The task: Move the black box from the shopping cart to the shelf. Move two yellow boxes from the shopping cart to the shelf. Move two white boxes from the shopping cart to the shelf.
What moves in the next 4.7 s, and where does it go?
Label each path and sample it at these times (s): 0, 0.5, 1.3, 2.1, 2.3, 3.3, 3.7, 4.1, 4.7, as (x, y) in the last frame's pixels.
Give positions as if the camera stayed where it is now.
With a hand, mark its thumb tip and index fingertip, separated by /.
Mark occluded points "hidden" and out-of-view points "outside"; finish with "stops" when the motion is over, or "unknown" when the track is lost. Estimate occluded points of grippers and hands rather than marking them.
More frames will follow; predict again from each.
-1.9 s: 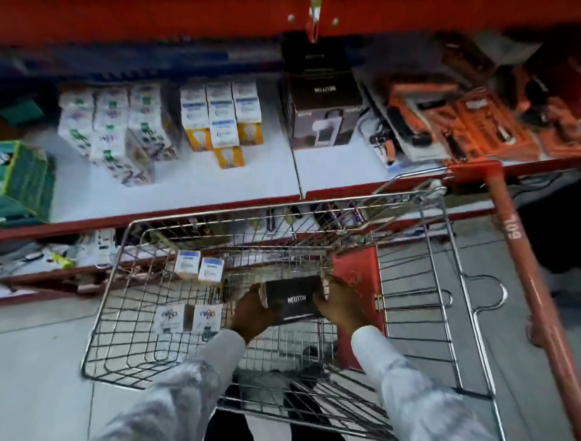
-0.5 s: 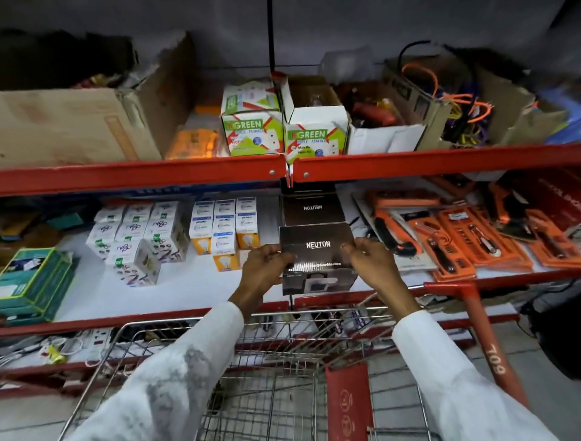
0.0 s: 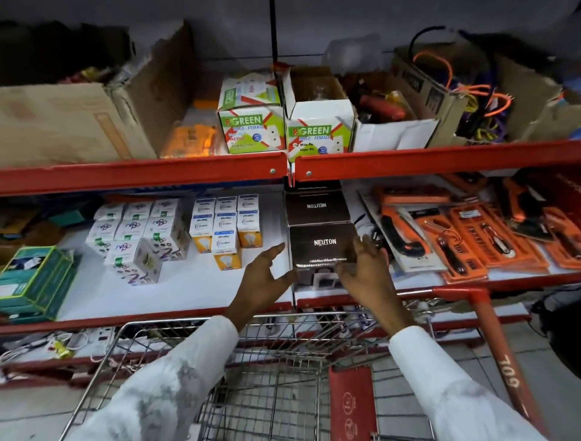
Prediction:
yellow and white bulb box: (170, 370) (170, 370) (175, 372) (175, 258) (192, 249) (198, 248) stops
yellow and white bulb box: (191, 383) (191, 383) (191, 378) (242, 256) (247, 245) stops
white Nippo box: (140, 436) (140, 436) (140, 436) (140, 436) (140, 436) (140, 436) (140, 436) (145, 437) (53, 327)
white Nippo box: (183, 440) (183, 440) (183, 440) (183, 440) (183, 440) (183, 440) (183, 440) (175, 440) (134, 316)
left hand: (298, 271)/(282, 244) (170, 367)/(176, 327) (149, 383)/(174, 351) (172, 273)/(173, 238) (187, 261)/(185, 229) (177, 272)/(183, 245) (131, 420)/(148, 379) outside/(153, 405) (37, 359)/(57, 296)
right hand: (337, 266)/(351, 243) (239, 354)/(243, 315) (186, 397)/(197, 365) (241, 272)/(246, 244) (253, 256)/(252, 244) (245, 260)/(243, 236) (188, 386)/(187, 355) outside/(180, 424) (120, 347)/(134, 295)

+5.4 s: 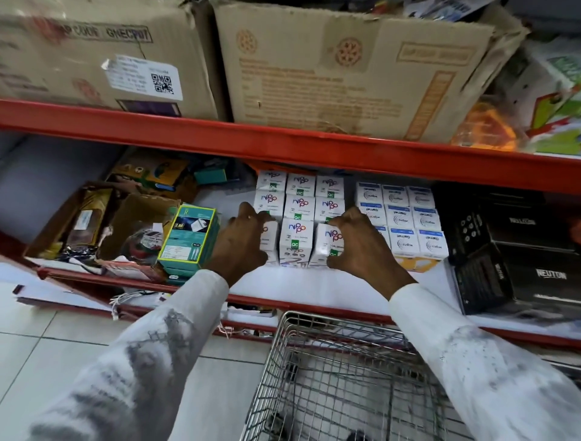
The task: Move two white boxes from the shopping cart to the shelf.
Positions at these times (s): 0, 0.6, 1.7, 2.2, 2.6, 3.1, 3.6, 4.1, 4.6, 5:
left hand: (260, 257)/(270, 217) (261, 256)/(270, 224) (261, 237)/(259, 238) (256, 203)/(241, 208) (267, 203)/(262, 203) (265, 176)/(249, 184) (268, 178)/(261, 185) (265, 177)/(255, 186) (398, 274)/(396, 287) (386, 239)/(373, 254)
right hand: (327, 265)/(331, 223) (326, 260)/(329, 227) (328, 245)/(333, 248) (342, 239)/(350, 242) (330, 240)/(344, 239) (327, 241)/(343, 240) (330, 246)/(345, 242) (339, 246)/(353, 242) (444, 251)/(441, 259) (434, 247)/(430, 256)

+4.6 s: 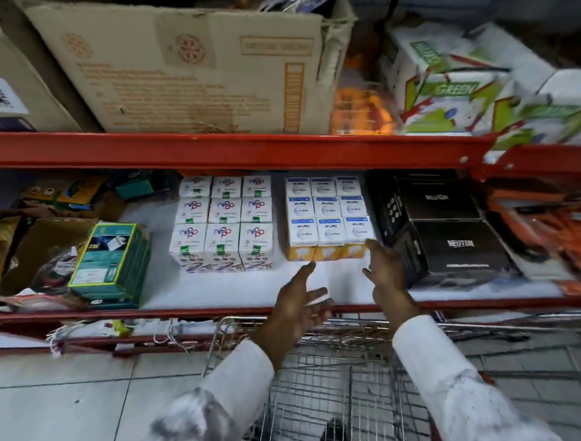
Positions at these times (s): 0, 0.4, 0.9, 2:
black Neuton box: (454, 252) (454, 252) (454, 252) (436, 251)
left hand: (319, 265)/(321, 277) (309, 231)/(305, 247) (309, 233)/(304, 245) (444, 266)/(427, 261)
right hand: (364, 235)/(369, 243) (360, 232)/(360, 241) (362, 235)/(359, 240) (480, 262)/(479, 259)

